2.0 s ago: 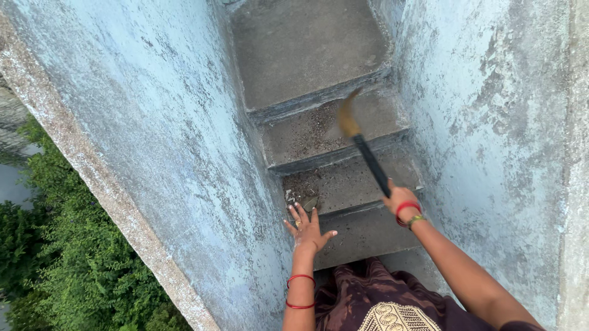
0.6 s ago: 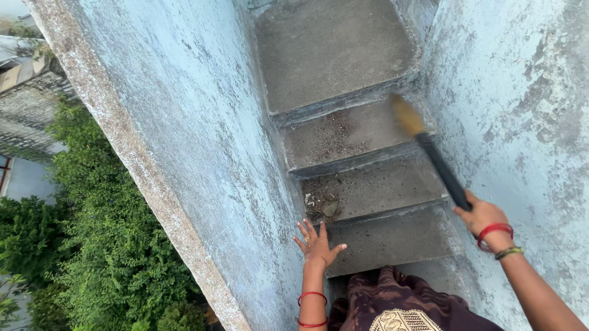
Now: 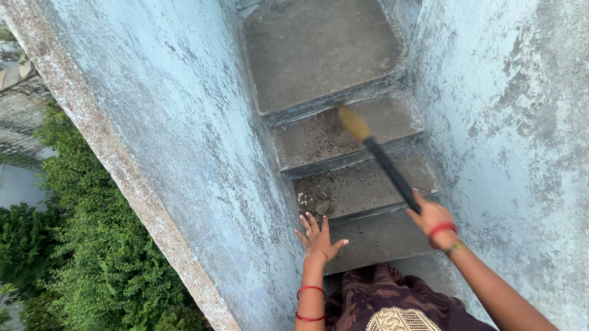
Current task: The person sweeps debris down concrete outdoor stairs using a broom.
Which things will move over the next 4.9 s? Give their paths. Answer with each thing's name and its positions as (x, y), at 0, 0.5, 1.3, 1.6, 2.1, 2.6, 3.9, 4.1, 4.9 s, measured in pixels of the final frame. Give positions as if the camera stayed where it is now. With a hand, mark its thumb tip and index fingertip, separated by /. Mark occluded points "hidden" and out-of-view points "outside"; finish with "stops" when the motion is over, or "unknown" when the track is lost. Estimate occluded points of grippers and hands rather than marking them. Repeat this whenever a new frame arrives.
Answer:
grass broom with black handle: (381, 158) (408, 170) (434, 171) (396, 182) (402, 158) (412, 163) (331, 182) (317, 187) (345, 195)
left hand: (348, 243)/(323, 217) (355, 238)/(328, 211) (375, 231)/(348, 206) (377, 229)/(351, 206) (373, 233)/(346, 211) (342, 261)/(323, 239) (361, 266)/(343, 231) (361, 265)/(342, 230) (355, 272)/(335, 237)
right hand: (410, 211)/(417, 190) (434, 237)/(445, 215) (440, 234)/(455, 215) (434, 242)/(440, 219) (435, 211)/(442, 190) (442, 227)/(452, 208) (344, 219)/(348, 205) (336, 229)/(336, 212) (361, 241)/(366, 227)

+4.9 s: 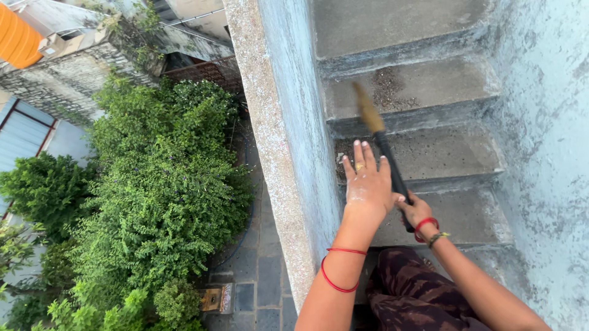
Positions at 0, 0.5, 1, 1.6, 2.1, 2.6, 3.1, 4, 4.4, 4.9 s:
grass broom with black handle: (385, 150) (354, 147) (351, 131) (382, 124) (357, 124) (417, 108) (404, 121) (395, 145) (389, 141) (388, 128)
left hand: (403, 199)/(382, 155) (411, 207)/(390, 160) (415, 211)/(396, 162) (405, 201)/(383, 155) (407, 204)/(384, 157) (408, 204)/(385, 159) (406, 206)/(383, 160) stops
right hand: (397, 203)/(404, 192) (382, 202)/(375, 193) (393, 187)/(384, 171) (384, 167)/(390, 162) (367, 173)/(371, 159) (412, 147)/(414, 146) (407, 163)/(412, 152) (401, 208)/(415, 188) (386, 191)/(402, 177) (393, 169)/(398, 160)

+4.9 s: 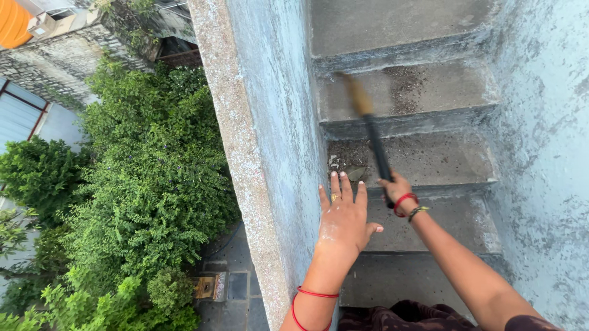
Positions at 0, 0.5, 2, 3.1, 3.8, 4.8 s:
grass broom with black handle: (375, 138) (378, 131) (377, 146) (401, 159) (429, 166) (419, 119)
left hand: (381, 228)/(359, 180) (382, 225)/(359, 179) (381, 231)/(363, 185) (386, 228)/(364, 179) (391, 217)/(369, 173) (419, 248)/(389, 212)
right hand: (378, 180)/(384, 170) (397, 173)/(404, 157) (363, 197)/(377, 186) (402, 217)/(413, 206) (427, 222)/(439, 206) (411, 159)/(412, 160)

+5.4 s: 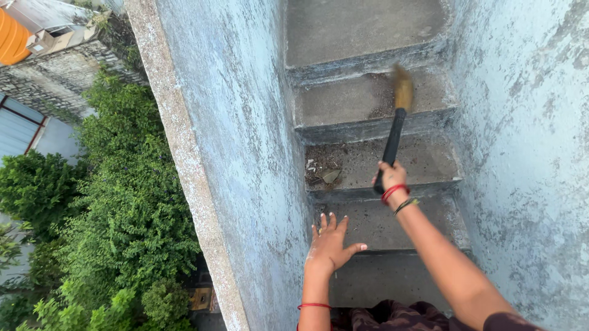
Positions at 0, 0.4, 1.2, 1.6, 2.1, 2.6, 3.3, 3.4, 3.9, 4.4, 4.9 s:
grass broom with black handle: (396, 129) (388, 136) (368, 173) (351, 173) (363, 171) (376, 156) (388, 126) (364, 138) (394, 123) (346, 136) (324, 143)
left hand: (367, 248)/(344, 216) (365, 253)/(343, 220) (367, 256)/(348, 221) (372, 260)/(353, 223) (368, 258)/(350, 219) (342, 247)/(332, 204) (339, 228)/(328, 187) (339, 227)/(327, 186) (338, 225)/(325, 184) stops
right hand: (378, 162)/(380, 165) (370, 172)/(373, 171) (368, 225)/(380, 211) (362, 227)/(376, 209) (367, 226)/(383, 209) (367, 208)/(384, 195) (378, 163)/(381, 160) (363, 171)/(367, 167) (375, 154)/(378, 155) (352, 170)/(355, 165) (340, 180)/(345, 168)

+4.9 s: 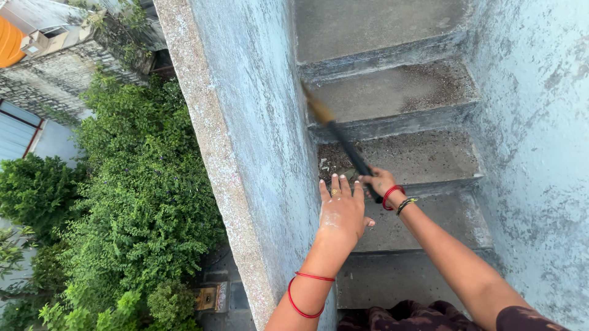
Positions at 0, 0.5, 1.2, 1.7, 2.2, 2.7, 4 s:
grass broom with black handle: (342, 141) (348, 151) (351, 153) (348, 169) (376, 168) (356, 145) (429, 166)
right hand: (361, 179)/(365, 166) (371, 194)/(378, 178) (372, 201)/(378, 187) (376, 227)/(388, 208) (386, 232)/(400, 213) (360, 193)/(370, 182) (432, 232)/(445, 215)

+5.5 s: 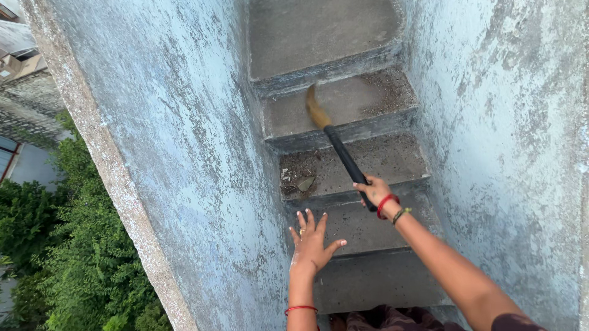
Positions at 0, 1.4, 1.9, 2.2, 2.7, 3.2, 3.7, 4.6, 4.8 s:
grass broom with black handle: (340, 147) (402, 182) (386, 136) (398, 183) (376, 145) (366, 195) (419, 175) (419, 140) (415, 145)
left hand: (346, 244)/(322, 215) (351, 260)/(330, 230) (348, 275)/(330, 242) (343, 275)/(325, 243) (343, 276)/(328, 242) (340, 278)/(326, 243) (351, 281)/(337, 245) (378, 265)/(354, 237) (383, 265)/(357, 238)
right hand: (356, 185)/(357, 180) (387, 238)/(396, 230) (378, 170)/(379, 174) (381, 218)/(379, 225) (374, 181)/(375, 182) (357, 265)/(367, 252) (404, 231)/(417, 224) (418, 189)/(427, 182) (421, 194)/(430, 179)

